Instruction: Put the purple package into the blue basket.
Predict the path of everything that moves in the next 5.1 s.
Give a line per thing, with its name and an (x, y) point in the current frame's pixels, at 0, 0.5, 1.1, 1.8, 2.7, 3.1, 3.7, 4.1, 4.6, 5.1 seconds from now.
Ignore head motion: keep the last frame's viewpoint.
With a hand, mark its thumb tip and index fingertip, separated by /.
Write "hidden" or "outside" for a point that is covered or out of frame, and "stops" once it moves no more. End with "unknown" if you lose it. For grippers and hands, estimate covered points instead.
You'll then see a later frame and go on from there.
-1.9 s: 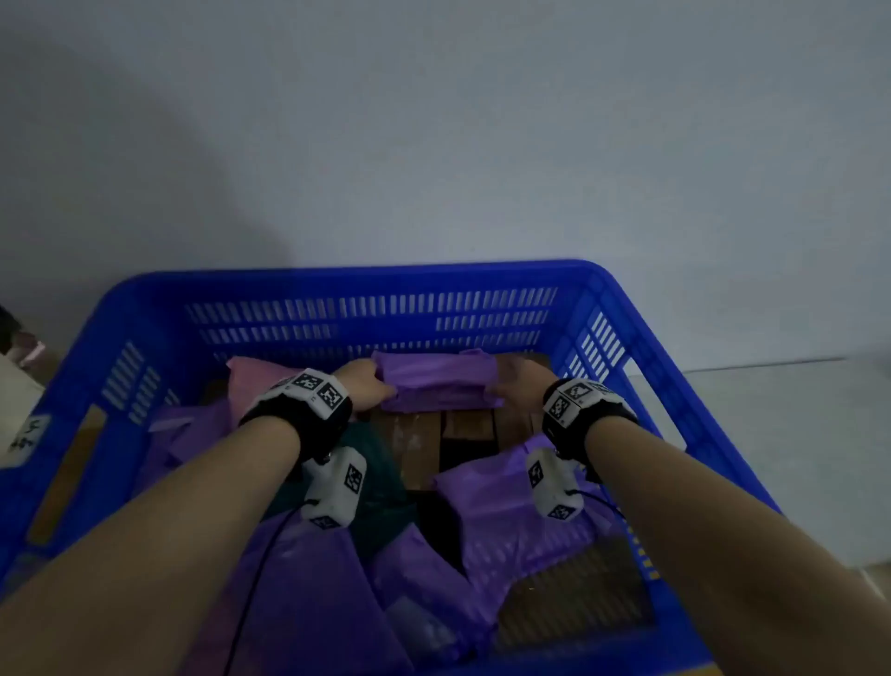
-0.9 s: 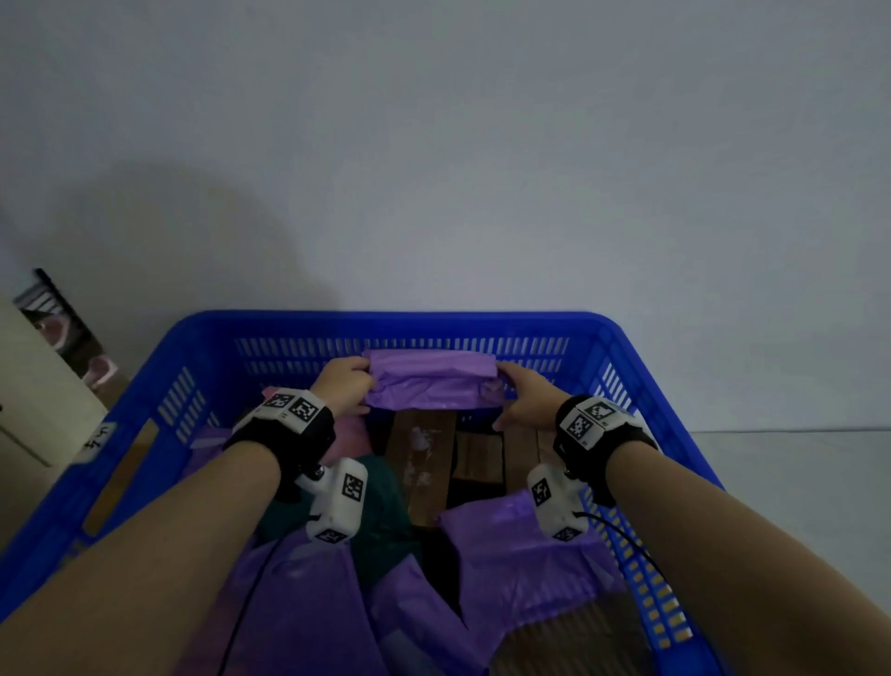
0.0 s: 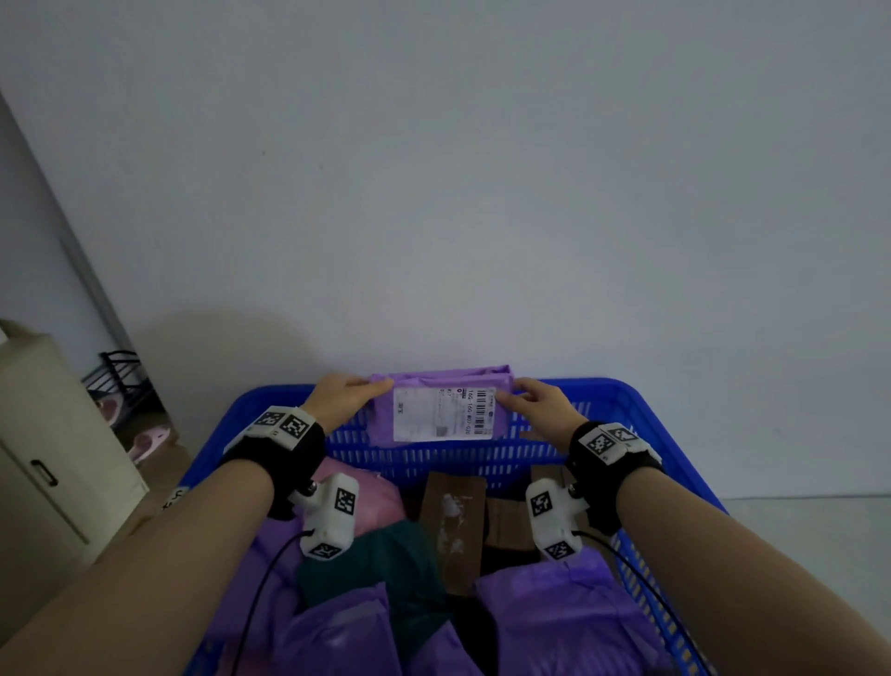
narrow purple package: (440, 408) (457, 451) (466, 481) (462, 493) (473, 532) stops
wide purple package: (568, 616) (568, 616) (568, 616) (568, 616) (568, 616) (568, 618) (524, 461) (492, 425) stops
left hand: (391, 381)/(388, 397) (434, 463)/(418, 452) (451, 508)/(440, 490) (439, 511)/(432, 487) (494, 575)/(472, 597) (518, 577)/(500, 576) (486, 429)/(473, 427) (434, 400)/(443, 408) (428, 410)/(433, 404) (441, 416)/(426, 401)
right hand: (493, 391)/(497, 395) (494, 396)/(494, 396) (478, 487)/(479, 477) (484, 510)/(487, 492) (583, 569)/(615, 582) (595, 572)/(625, 577) (568, 415)/(588, 438) (550, 389)/(545, 414) (545, 435)/(544, 413) (542, 424)/(551, 421)

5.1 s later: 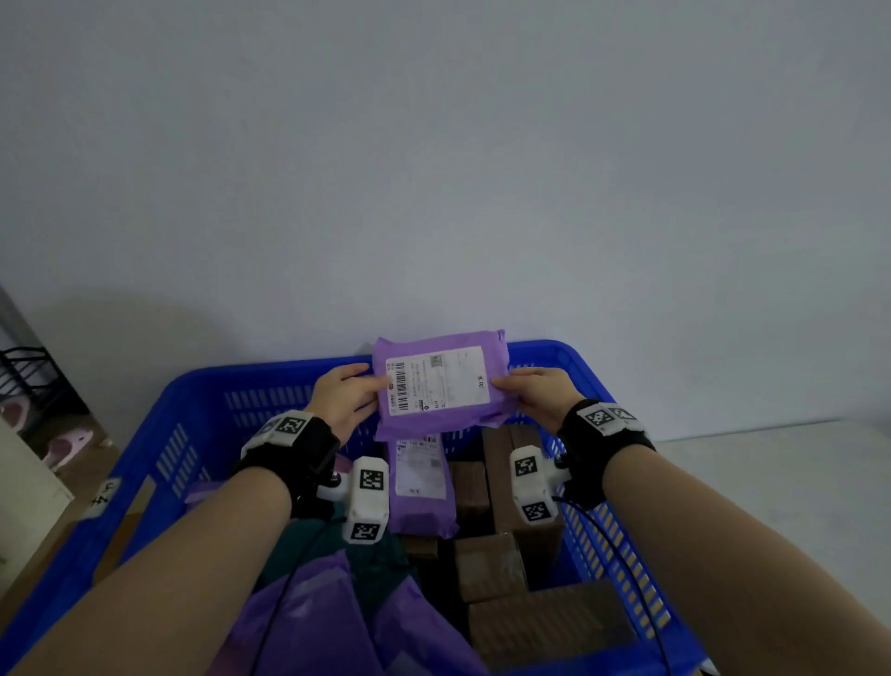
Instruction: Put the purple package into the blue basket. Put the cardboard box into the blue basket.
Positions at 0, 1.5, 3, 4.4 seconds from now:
wide purple package: (441, 382) (487, 467) (459, 461) (468, 486)
large cardboard box with handwriting: (512, 485) (512, 485) (503, 404) (533, 366)
left hand: (391, 383)/(376, 370) (455, 460)/(459, 452) (468, 515)/(471, 473) (478, 370)/(468, 370)
right hand: (489, 384)/(498, 381) (495, 481)/(512, 461) (489, 496)/(531, 445) (527, 361)/(556, 373)

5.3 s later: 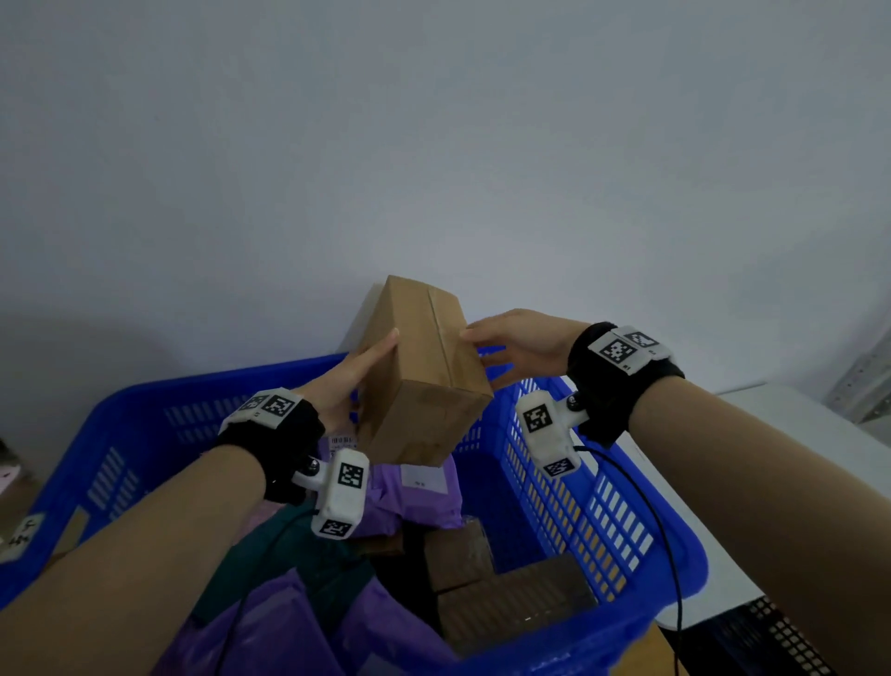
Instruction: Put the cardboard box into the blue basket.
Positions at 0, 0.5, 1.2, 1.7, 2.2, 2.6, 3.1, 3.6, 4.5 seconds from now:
large cardboard box with handwriting: (420, 371) (381, 300) (387, 286) (399, 348) (400, 373) (408, 400) (477, 387) (496, 426) (480, 434)
left hand: (405, 333)/(389, 347) (332, 278)/(380, 302) (335, 290)/(361, 308) (333, 332)/(357, 330) (348, 332)/(346, 363) (400, 387)/(385, 400) (463, 429)/(446, 377) (481, 459)/(476, 428) (470, 443)/(479, 456)
right hand: (461, 338)/(454, 348) (453, 326)/(441, 274) (430, 318)/(436, 309) (442, 336)/(472, 311) (443, 363)/(480, 317) (424, 389)/(472, 325) (490, 391)/(506, 345) (468, 467)/(521, 392) (457, 443)/(489, 392)

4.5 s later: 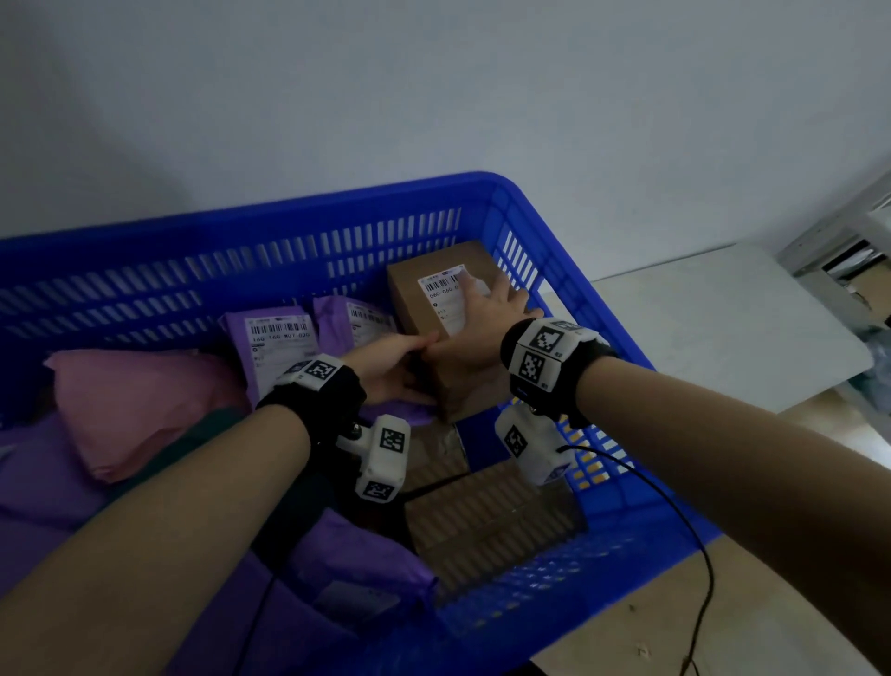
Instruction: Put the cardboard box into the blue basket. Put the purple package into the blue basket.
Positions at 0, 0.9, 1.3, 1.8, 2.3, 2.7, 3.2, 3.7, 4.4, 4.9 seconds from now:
narrow purple package: (276, 348) (276, 348) (276, 348) (276, 348) (276, 348) (276, 348) (276, 348) (276, 348) (281, 387) (291, 376)
wide purple package: (358, 330) (362, 343) (362, 345) (358, 344) (358, 342) (360, 358) (369, 353) (458, 329) (433, 378) (433, 378)
large cardboard box with handwriting: (452, 323) (451, 326) (447, 331) (446, 352) (443, 348) (465, 417) stops
left hand: (440, 336)/(448, 347) (425, 406)/(436, 408) (440, 459)/(465, 428) (409, 379)/(423, 380) (407, 346)/(421, 346) (325, 322)/(310, 302) (336, 344)/(337, 303) (430, 341)/(435, 312) (253, 341)/(257, 321) (276, 386)/(279, 361)
right hand: (424, 338)/(465, 267) (417, 345)/(463, 270) (417, 344)/(461, 269) (410, 362)/(457, 294) (417, 383)/(448, 322) (398, 330)/(420, 341) (375, 361)/(391, 321) (445, 330)/(465, 294) (319, 367)/(335, 334) (321, 388)/(335, 330)

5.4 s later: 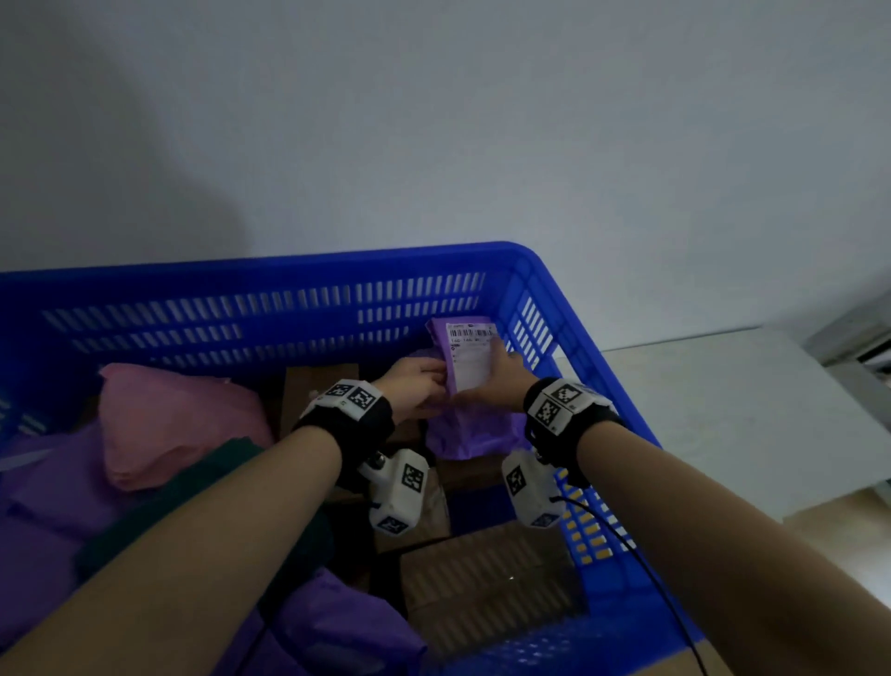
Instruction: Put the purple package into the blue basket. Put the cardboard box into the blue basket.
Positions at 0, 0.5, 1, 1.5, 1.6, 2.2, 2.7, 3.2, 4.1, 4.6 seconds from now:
small flat cardboard box: (389, 424) (389, 424) (372, 416) (385, 400) (371, 385) (351, 348) (381, 376) (386, 402) (374, 392) (371, 396)
left hand: (443, 400)/(452, 374) (369, 377)/(381, 367) (311, 433)/(332, 403) (330, 442)/(332, 384) (344, 438)/(346, 377) (346, 369)/(306, 314) (371, 383)/(354, 373) (368, 424)/(355, 404) (375, 377)/(384, 395) (367, 374)/(372, 401)
right hand: (447, 398)/(493, 334) (401, 384)/(413, 324) (393, 445)/(376, 389) (399, 400)/(392, 338) (388, 379)/(397, 336) (351, 260)/(376, 306) (404, 370)/(403, 350) (406, 399)/(406, 391) (407, 423)/(405, 411) (397, 422)/(398, 424)

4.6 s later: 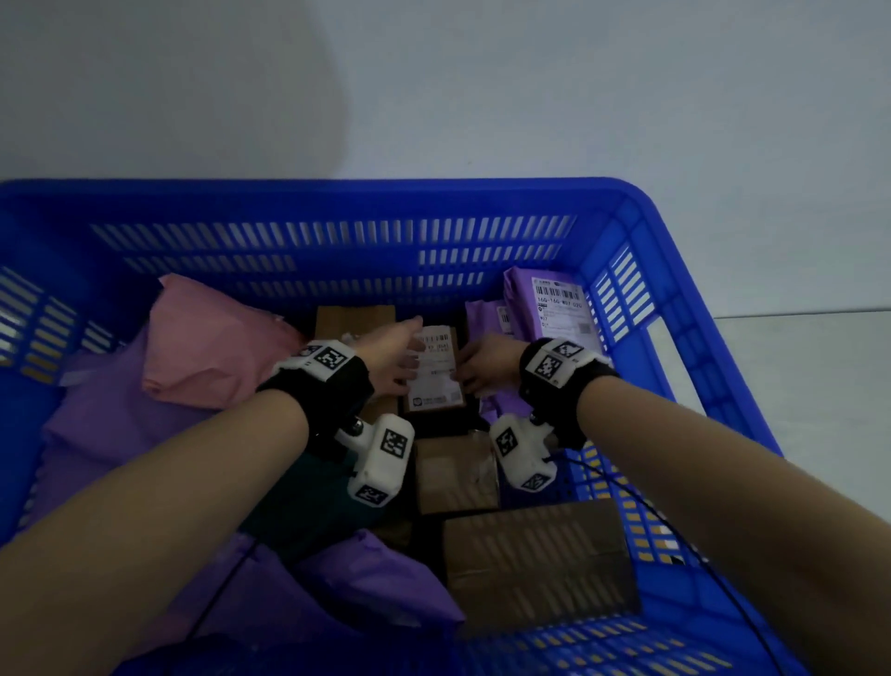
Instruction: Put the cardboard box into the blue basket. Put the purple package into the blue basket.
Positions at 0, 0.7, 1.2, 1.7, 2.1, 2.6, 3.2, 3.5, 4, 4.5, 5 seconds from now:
small flat cardboard box: (434, 369) (431, 549) (431, 549) (431, 549) (431, 549) (431, 549) hidden hidden hidden hidden hidden
small cube-like cardboard box: (455, 473) (455, 473) (471, 440) (445, 326) (445, 286) (458, 338) (439, 351) (434, 349) stops
left hand: (424, 323)/(426, 352) (436, 431)/(402, 449) (447, 367)/(417, 389) (412, 307)/(413, 288) (389, 294)/(404, 263) (400, 325)/(417, 308) (403, 342)/(411, 337) (411, 346)/(416, 338) (442, 372)/(430, 357) (481, 440)/(464, 442) (478, 514)/(475, 534)
right hand: (451, 378)/(452, 379) (453, 439)/(480, 456) (504, 370)/(511, 401) (500, 364)/(488, 348) (483, 331)/(487, 231) (474, 311)/(479, 309) (461, 342)/(457, 335) (457, 344)/(450, 343) (514, 363)/(521, 369) (557, 425)/(570, 459) (598, 475)/(639, 504)

